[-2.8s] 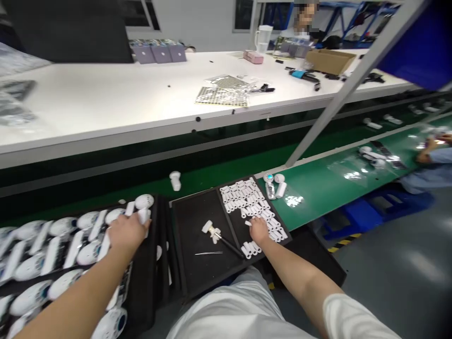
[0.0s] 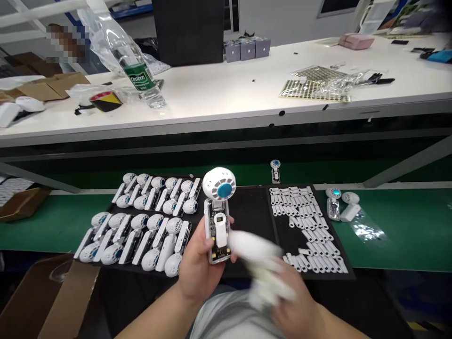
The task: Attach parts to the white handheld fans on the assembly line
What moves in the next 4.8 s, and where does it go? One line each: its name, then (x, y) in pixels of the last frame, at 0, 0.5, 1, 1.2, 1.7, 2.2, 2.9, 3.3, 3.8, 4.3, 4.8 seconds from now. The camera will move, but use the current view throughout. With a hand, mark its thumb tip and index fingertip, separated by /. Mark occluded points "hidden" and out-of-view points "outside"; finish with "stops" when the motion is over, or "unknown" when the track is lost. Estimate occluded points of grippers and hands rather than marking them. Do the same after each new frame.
white handheld fan: (219, 213) (221, 228) (232, 217) (233, 220) (228, 217) (255, 243) (230, 229) (229, 235) (229, 230) (229, 241) (250, 252)
small white plastic cover: (221, 230) (223, 251) (232, 231) (233, 234) (229, 228) (252, 260) (234, 240) (226, 252) (227, 252) (231, 255) (250, 265)
white-headed mallet with black handle: hidden (272, 242) (262, 243) (255, 243) (264, 235) (270, 212) (334, 292) (269, 237) (256, 218) (260, 221) (260, 221)
thin metal pry tool: (253, 247) (253, 247) (253, 247) (253, 247) (253, 247) (253, 247) (253, 247) (253, 247) (253, 247) (255, 256) (256, 266)
left hand: (218, 233)/(224, 220) (229, 233)/(228, 238) (246, 237)/(234, 223) (247, 236)/(237, 222) (235, 216)/(234, 221) (267, 270)/(256, 256) (244, 253)/(237, 238) (233, 230)/(232, 240) (240, 239)/(234, 237) (239, 253)/(234, 248) (253, 267)/(252, 256)

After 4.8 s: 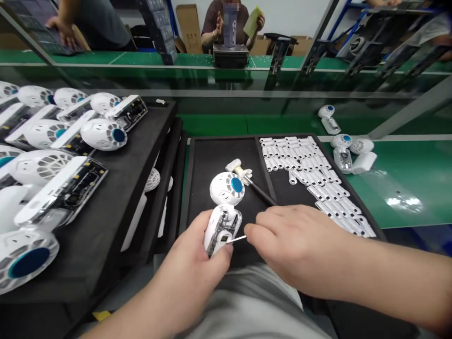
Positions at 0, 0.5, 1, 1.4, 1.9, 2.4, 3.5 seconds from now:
white handheld fan: (225, 213) (246, 238) (247, 269) (244, 279) (227, 284) (225, 220) (209, 175)
small white plastic cover: (223, 241) (247, 274) (247, 315) (245, 330) (225, 311) (225, 258) (215, 185)
thin metal pry tool: (238, 239) (269, 301) outside outside (263, 257) (256, 222) (256, 222)
left hand: (230, 242)/(229, 222) (247, 284)/(247, 255) (248, 326)/(249, 290) outside/(249, 306) (241, 313)/(239, 289) (234, 253)/(228, 244) (238, 193)/(223, 179)
right hand: (267, 238)/(263, 248) (314, 307)/(303, 315) outside outside (278, 262)/(279, 270) (256, 202)/(259, 190) unknown

